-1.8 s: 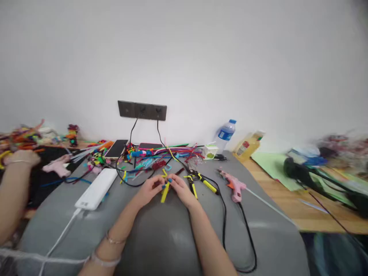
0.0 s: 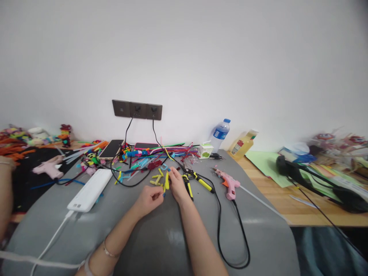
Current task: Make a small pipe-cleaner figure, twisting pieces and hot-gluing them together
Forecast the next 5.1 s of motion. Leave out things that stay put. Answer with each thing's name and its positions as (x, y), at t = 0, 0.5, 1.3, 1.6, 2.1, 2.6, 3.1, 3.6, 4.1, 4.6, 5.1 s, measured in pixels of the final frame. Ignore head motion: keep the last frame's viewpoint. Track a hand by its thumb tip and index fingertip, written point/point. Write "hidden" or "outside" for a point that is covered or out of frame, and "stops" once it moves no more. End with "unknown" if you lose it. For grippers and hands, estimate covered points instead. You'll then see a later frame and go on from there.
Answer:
long yellow pipe cleaner: (167, 182) (167, 182) (165, 182) (163, 183) (162, 183) (162, 183) (157, 175) (156, 173) (156, 175) (157, 177) (157, 178)
left hand: (161, 192)/(155, 198) (164, 200)/(157, 205) (166, 191)/(168, 197) (162, 185)/(161, 194) (160, 189)/(154, 198) (160, 191)/(156, 201) (156, 182)/(157, 190) (157, 181)/(159, 190) (156, 184)/(160, 181) (156, 186)/(163, 184) (158, 185)/(163, 186)
right hand: (167, 169)/(169, 176) (167, 169)/(169, 175) (163, 171)/(165, 178) (160, 170)/(162, 183) (159, 171)/(161, 183) (160, 170)/(161, 183) (158, 177)/(159, 184) (161, 181)/(162, 183) (160, 186)/(159, 189) (160, 188)/(160, 188) (163, 183)/(164, 184)

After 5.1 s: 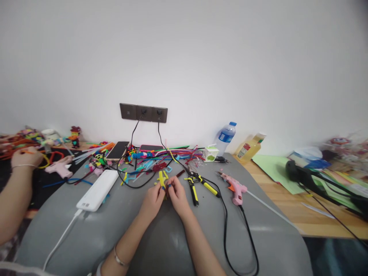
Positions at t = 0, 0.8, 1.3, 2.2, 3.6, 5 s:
left hand: (163, 188)/(167, 189) (161, 185)/(165, 190) (161, 186)/(163, 192) (161, 185)/(166, 191) (168, 188)/(168, 193) (167, 191)/(170, 204)
right hand: (168, 186)/(169, 187) (163, 188)/(163, 189) (166, 189)/(163, 189) (165, 188)/(164, 189) (166, 187)/(167, 194) (168, 192)/(171, 198)

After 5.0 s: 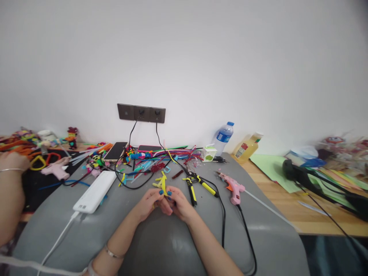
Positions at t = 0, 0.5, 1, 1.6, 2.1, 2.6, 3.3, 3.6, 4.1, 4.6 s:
long yellow pipe cleaner: (164, 186) (161, 188) (163, 179) (166, 187) (166, 185) (165, 181) (157, 189) (157, 190) stops
left hand: (165, 192)/(168, 204) (154, 184)/(149, 196) (142, 176)/(139, 182) (158, 181)/(154, 193) (157, 188)/(154, 191) (154, 187)/(155, 189) (157, 189)/(162, 183) (157, 190)/(160, 187) (157, 192)/(163, 189) (158, 190)/(161, 192)
right hand: (166, 192)/(169, 198) (175, 190)/(174, 198) (187, 179)/(187, 189) (177, 175)/(172, 176) (177, 178)/(177, 173) (184, 174)/(179, 175) (169, 182)/(169, 182) (170, 185)/(168, 182) (164, 188)/(161, 187) (172, 182)/(170, 186)

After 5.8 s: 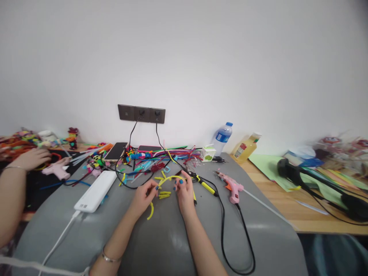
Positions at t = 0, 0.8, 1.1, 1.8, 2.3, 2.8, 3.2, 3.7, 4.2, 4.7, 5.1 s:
long yellow pipe cleaner: (160, 184) (168, 192) (170, 196) (159, 195) (161, 204) (169, 195) (164, 170) (182, 182) (182, 183) (182, 183) (184, 180)
left hand: (157, 187)/(159, 191) (163, 195)/(156, 205) (165, 204)/(158, 214) (148, 199)/(152, 202) (147, 218)/(144, 230) (151, 212)/(151, 224) (160, 190)/(164, 188) (159, 188)/(162, 187) (158, 186)/(161, 186) (158, 187)/(160, 188) (160, 190)/(163, 193)
right hand: (181, 179)/(182, 174) (183, 177)/(183, 186) (179, 176)/(181, 185) (185, 173)/(183, 180) (185, 175)/(184, 181) (190, 173)/(186, 176) (170, 184)/(168, 173) (171, 183)/(173, 181) (172, 182)/(174, 183) (172, 182)/(174, 183) (174, 180)/(175, 181)

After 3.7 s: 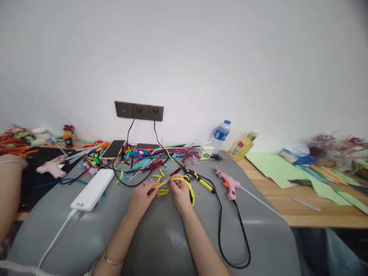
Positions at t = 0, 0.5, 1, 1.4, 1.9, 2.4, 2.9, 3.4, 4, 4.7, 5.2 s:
long yellow pipe cleaner: (180, 179) (179, 181) (180, 181) (182, 178) (177, 205) (175, 226) (177, 224) (178, 222) (156, 168) (174, 186) (174, 182)
left hand: (157, 186)/(160, 185) (156, 184)/(159, 184) (156, 185)/(158, 186) (158, 188)/(161, 191) (151, 187)/(161, 190) (159, 189)/(163, 183) (161, 192)/(159, 194) (161, 195)/(165, 196) (141, 176)/(142, 179) (157, 190)/(163, 187) (156, 189)/(162, 185)
right hand: (169, 181)/(171, 179) (170, 180)/(172, 180) (170, 180)/(172, 181) (172, 178)/(173, 179) (186, 174)/(179, 182) (162, 208)/(171, 218) (166, 192)/(172, 204) (170, 192)/(178, 212) (177, 180)/(172, 170) (165, 186)/(163, 185) (169, 183)/(169, 183)

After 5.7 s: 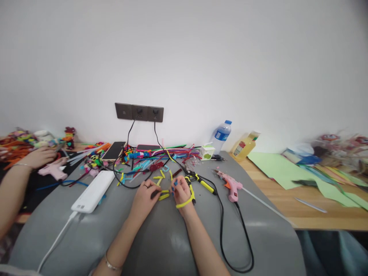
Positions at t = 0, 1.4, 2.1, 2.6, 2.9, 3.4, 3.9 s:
long yellow pipe cleaner: (181, 205) (174, 181) (171, 184) (172, 186) (173, 184) (173, 186) (173, 188)
right hand: (174, 183)/(177, 183) (173, 185)/(173, 176) (173, 183)/(174, 183) (171, 184)/(175, 186) (173, 182)/(177, 184) (169, 184)/(172, 184) (169, 184)/(171, 186)

